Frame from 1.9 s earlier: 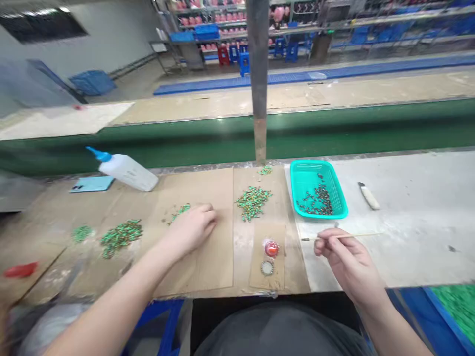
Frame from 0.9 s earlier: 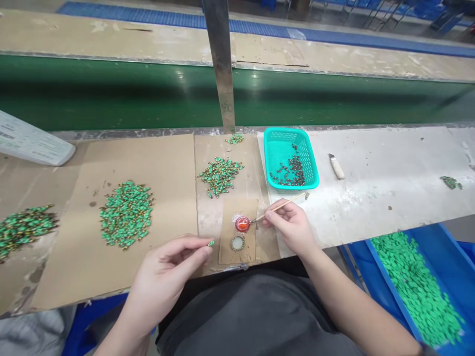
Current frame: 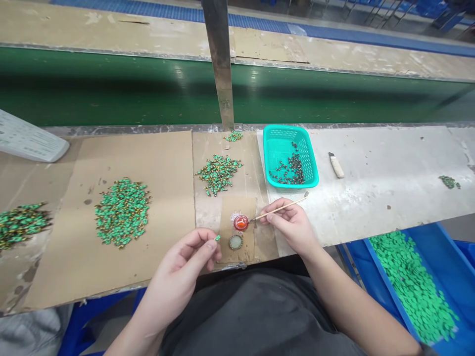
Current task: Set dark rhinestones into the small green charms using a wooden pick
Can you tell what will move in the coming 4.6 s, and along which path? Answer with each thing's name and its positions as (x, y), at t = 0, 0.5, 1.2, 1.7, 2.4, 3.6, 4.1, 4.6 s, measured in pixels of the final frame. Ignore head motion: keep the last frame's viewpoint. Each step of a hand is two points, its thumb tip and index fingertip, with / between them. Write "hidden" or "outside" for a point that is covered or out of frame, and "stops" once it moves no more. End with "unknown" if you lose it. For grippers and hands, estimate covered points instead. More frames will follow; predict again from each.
wooden pick: (278, 210) (276, 209) (289, 236) (291, 239) (295, 241) (351, 187) (285, 156) (290, 154)
small green charm: (217, 238) (217, 239) (229, 265) (230, 268) (228, 275) (215, 258) (212, 258) (209, 259)
left hand: (218, 238)/(215, 246) (223, 239)/(216, 250) (231, 262)/(225, 274) (234, 266)/(227, 275) (231, 272)/(228, 281) (211, 250)/(206, 264) unknown
right hand: (263, 214)/(267, 214) (264, 210)/(269, 214) (268, 242)/(276, 247) (266, 248)/(273, 253) (263, 256)/(272, 260) (321, 167)/(306, 181) (275, 164)/(275, 158) (275, 162)/(280, 161)

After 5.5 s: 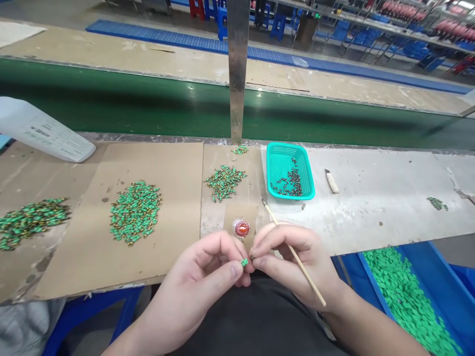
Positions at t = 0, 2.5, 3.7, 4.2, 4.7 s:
wooden pick: (292, 250) (285, 264) (305, 231) (310, 238) (306, 218)
dark rhinestone: (251, 259) (247, 270) hidden hidden hidden
left hand: (249, 260)/(241, 276) (235, 271)/(236, 285) (203, 194)/(198, 190) (146, 239)/(148, 245) (151, 236)/(146, 236)
right hand: (250, 262)/(254, 268) (246, 268)/(247, 278) (280, 224)/(279, 237) (291, 227)/(281, 238) (286, 214)/(276, 213)

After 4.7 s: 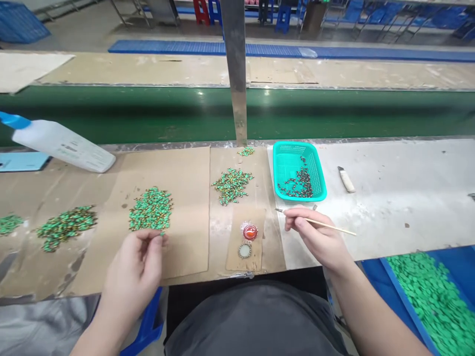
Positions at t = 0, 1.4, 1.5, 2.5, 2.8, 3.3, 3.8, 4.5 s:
wooden pick: (315, 222) (295, 229) (296, 232) (299, 241) (300, 241) (301, 244) (305, 245) (310, 246)
small green charm: (163, 234) (235, 254) (238, 258) (244, 262) (244, 264) (244, 265) (245, 267) (246, 270)
left hand: (164, 239)/(159, 239) (241, 251)/(235, 265) (243, 254)/(237, 266) (250, 258)/(242, 269) (249, 260)/(243, 271) (248, 262)/(243, 271) (251, 263)/(244, 273) (249, 265)/(243, 276)
right hand: (294, 218)/(283, 217) (277, 235)/(281, 238) (275, 240)/(280, 242) (273, 250)/(276, 255) (275, 252)/(279, 254) (272, 255)/(277, 258) (273, 258)/(278, 260) (275, 261)/(282, 262)

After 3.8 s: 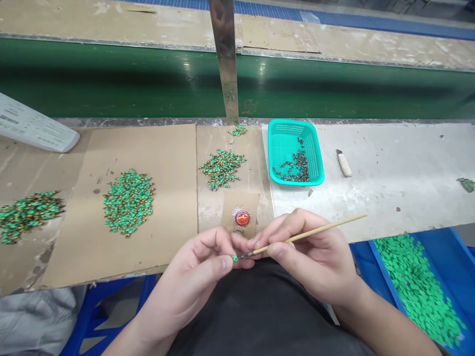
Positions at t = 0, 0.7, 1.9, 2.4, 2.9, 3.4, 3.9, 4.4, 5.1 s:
wooden pick: (303, 235) (308, 236) (286, 165) (277, 166) (279, 163) (313, 160) (309, 240) (307, 247) (296, 250)
small green charm: (235, 258) (235, 261) (216, 240) (220, 240) (206, 257) (216, 256) (252, 246) (257, 249) (252, 243)
dark rhinestone: hidden hidden hidden hidden hidden (293, 161) (268, 241) (263, 249) (255, 243)
left hand: (240, 255)/(233, 264) (239, 257)/(232, 267) (217, 239)/(211, 244) (221, 238)/(217, 244) (199, 257)/(207, 267) (212, 252)/(216, 263) (260, 246)/(249, 262) (263, 245)/(253, 266) (253, 240)/(248, 260)
right hand: (266, 249)/(272, 252) (268, 252)/(276, 254) (277, 166)/(273, 166) (267, 172)/(268, 166) (266, 171)/(270, 167) (292, 162)/(289, 163) (262, 251)/(269, 243) (261, 248)/(263, 256) (263, 244)/(255, 256)

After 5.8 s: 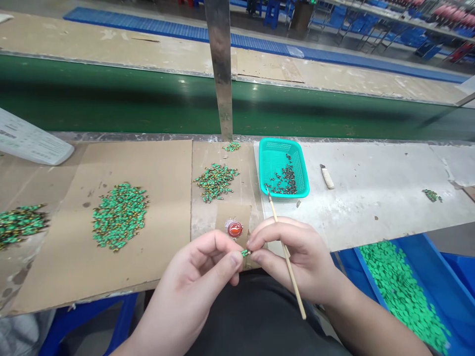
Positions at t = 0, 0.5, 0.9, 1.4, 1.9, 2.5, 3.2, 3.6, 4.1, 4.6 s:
wooden pick: (285, 251) (291, 266) (291, 271) (292, 274) (292, 273) (295, 262) (289, 271) (295, 262) (327, 246) (317, 229)
small green charm: (244, 253) (247, 266) (246, 267) (247, 270) (247, 269) (249, 268) (248, 268) (246, 265) hidden hidden
dark rhinestone: (249, 253) (250, 268) (249, 269) (249, 272) (250, 271) (254, 266) (251, 268) (250, 265) hidden hidden
left hand: (246, 250)/(240, 270) (230, 269)/(243, 273) (227, 272)/(241, 275) (229, 276)/(243, 279) (228, 273)/(243, 277) (227, 268)/(245, 273) (224, 270)/(244, 273) (227, 268)/(245, 273) (211, 187)/(206, 182) (133, 178)/(130, 168)
right hand: (250, 256)/(250, 259) (249, 267)/(250, 273) (248, 271)/(250, 275) (247, 275)/(249, 279) (248, 275)/(250, 278) (253, 265)/(256, 267) (249, 275)/(253, 275) (258, 248)/(256, 268) (302, 223)/(280, 229) (290, 223)/(278, 229)

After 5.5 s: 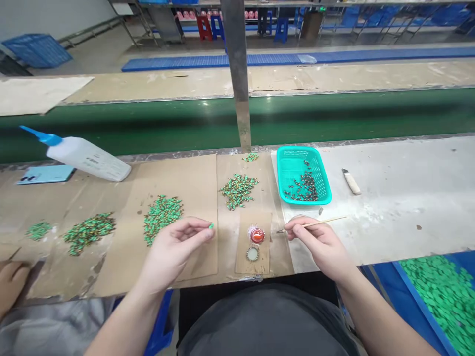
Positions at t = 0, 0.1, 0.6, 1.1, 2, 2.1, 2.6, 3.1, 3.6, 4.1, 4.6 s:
wooden pick: (312, 223) (310, 225) (308, 225) (308, 219) (289, 220) (289, 220) (291, 220) (289, 222) (302, 244) (302, 244) (307, 247)
small green charm: (212, 226) (210, 227) (208, 241) (219, 245) (239, 250) (239, 249) (238, 245) (239, 246) (249, 265) stops
left hand: (217, 230)/(207, 227) (218, 230)/(208, 230) (213, 246)/(202, 249) (224, 253)/(217, 246) (243, 252)/(236, 257) (240, 250)/(235, 255) (241, 246)/(237, 254) (245, 245)/(240, 256) (252, 260)/(247, 276) (252, 262)/(247, 276) (253, 265)/(247, 277)
right hand: (292, 223)/(282, 231) (291, 224)/(282, 231) (290, 224)/(282, 232) (294, 221)/(288, 226) (275, 221)/(278, 227) (275, 221)/(278, 227) (276, 220)/(279, 225) (278, 222)/(281, 227) (283, 248)/(286, 252) (280, 252)/(283, 253) (280, 258)/(282, 261)

